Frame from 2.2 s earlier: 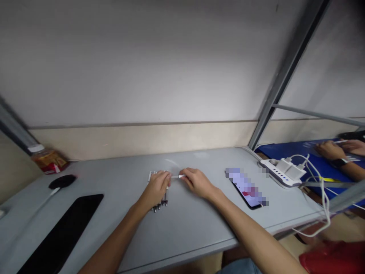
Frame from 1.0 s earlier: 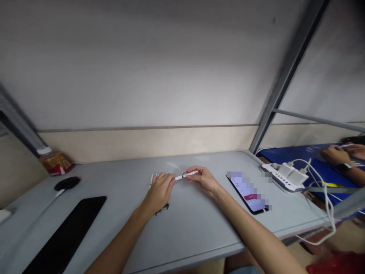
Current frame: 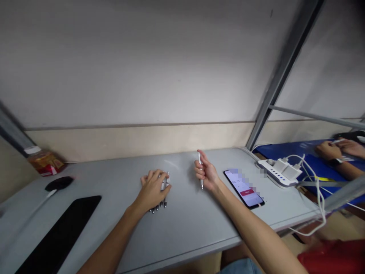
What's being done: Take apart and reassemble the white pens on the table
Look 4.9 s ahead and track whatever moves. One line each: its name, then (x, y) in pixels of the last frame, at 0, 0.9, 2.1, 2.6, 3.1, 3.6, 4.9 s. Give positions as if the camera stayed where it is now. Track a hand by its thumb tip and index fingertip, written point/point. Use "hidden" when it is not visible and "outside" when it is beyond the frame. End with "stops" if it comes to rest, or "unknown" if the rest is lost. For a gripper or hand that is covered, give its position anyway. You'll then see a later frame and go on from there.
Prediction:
white pen: (201, 170) (198, 172) (206, 186) hidden hidden hidden hidden
white pen: (167, 187) (170, 190) (169, 177) (178, 177) (178, 176) (175, 177) (174, 176)
left hand: (168, 184)/(169, 179) (172, 191)/(174, 191) (169, 181)/(172, 178) (173, 181)/(179, 180) (171, 179)/(174, 180) (165, 179)/(167, 185) (170, 179)/(172, 180)
right hand: (200, 157)/(198, 152) (195, 158)/(194, 158) (200, 173)/(200, 169) (183, 178)/(180, 173) (185, 171)/(186, 184) (183, 173)/(187, 183) (186, 173)/(184, 176)

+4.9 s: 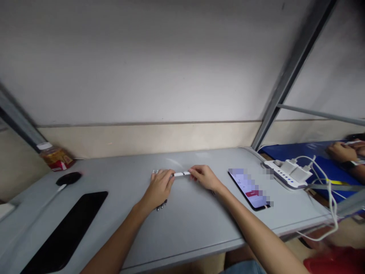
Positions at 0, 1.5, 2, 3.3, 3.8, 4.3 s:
right hand: (190, 172)/(189, 175) (190, 175)/(185, 172) (189, 176)/(186, 174) (192, 171)/(193, 180) (190, 177)/(190, 175) (191, 172)/(193, 181)

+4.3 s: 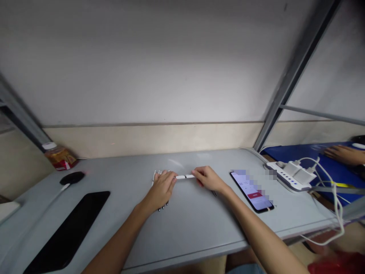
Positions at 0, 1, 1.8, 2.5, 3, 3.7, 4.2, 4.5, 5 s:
white pen: (182, 177) (210, 168) (209, 172) (206, 178) (204, 180) (209, 186) stops
white pen: hidden (168, 187) (168, 187) (168, 187) (168, 187) (170, 185) (174, 185) (174, 183) (176, 181)
left hand: (177, 179)/(179, 183) (165, 179)/(167, 171) (170, 182)/(171, 176) (167, 181)/(171, 176) (169, 181)/(170, 176) (172, 184)/(170, 182) (175, 187)/(170, 189) (174, 185)/(170, 189) (176, 182)/(172, 186)
right hand: (193, 173)/(195, 182) (210, 155)/(208, 150) (208, 156)/(206, 153) (202, 172)/(201, 168) (201, 176)/(199, 167) (204, 176)/(201, 172) (205, 176)/(201, 172) (208, 171)/(205, 169) (208, 174)/(204, 170)

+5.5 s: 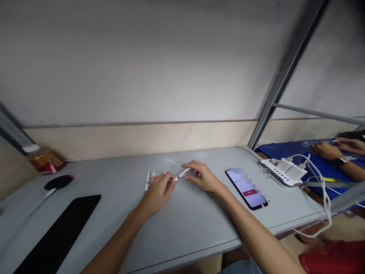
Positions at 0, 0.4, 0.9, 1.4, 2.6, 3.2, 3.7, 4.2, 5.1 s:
left hand: (176, 181)/(175, 183) (172, 179)/(174, 179) (165, 180)/(169, 185) (170, 179)/(171, 183) (170, 179)/(177, 175) (172, 179)/(173, 180) (173, 180)/(175, 181) (173, 180)/(175, 182) (169, 179)/(170, 185)
right hand: (187, 178)/(182, 169) (188, 168)/(190, 181) (187, 173)/(188, 178) (187, 175)/(186, 171) (195, 172)/(189, 171) (189, 175)/(183, 173) (187, 174)/(185, 175) (189, 171)/(190, 181) (185, 178)/(183, 177)

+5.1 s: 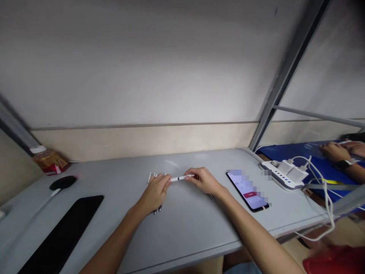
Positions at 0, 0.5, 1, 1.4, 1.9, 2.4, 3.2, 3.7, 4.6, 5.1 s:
white pen: (178, 178) (197, 172) (207, 170) (204, 171) (204, 171) (199, 182) (204, 191) stops
white pen: hidden hidden (163, 189) (163, 189) (163, 189) (163, 189) (163, 189) (167, 187) (169, 186) (171, 184)
left hand: (171, 181)/(171, 186) (171, 180)/(175, 177) (165, 184)/(166, 180) (168, 184)/(168, 180) (167, 183)/(168, 180) (167, 184)/(168, 180) (167, 183)/(167, 181) (167, 189)/(170, 185) (169, 188)/(171, 185) (171, 185)/(173, 182)
right hand: (186, 180)/(184, 179) (198, 160)/(194, 162) (205, 156)/(203, 150) (203, 158)/(200, 153) (203, 158)/(202, 153) (193, 174)/(193, 171) (201, 170)/(201, 167) (200, 177)/(200, 169) (205, 174)/(201, 170) (206, 173)/(201, 170)

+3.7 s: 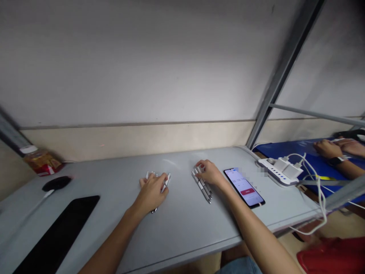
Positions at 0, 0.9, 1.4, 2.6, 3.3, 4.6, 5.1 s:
white pen: (164, 186) (166, 186) (168, 183) (174, 178) (175, 177) (179, 173) (181, 173)
left hand: (164, 188)/(168, 184) (166, 187)/(169, 184) (168, 184)/(171, 182) (164, 181)/(167, 186) (170, 181)/(172, 180) stops
right hand: (198, 175)/(197, 167) (202, 172)/(199, 169) (203, 172)/(198, 169) (184, 174)/(187, 183) (186, 174)/(185, 176) (191, 172)/(186, 171) (192, 171)/(188, 168)

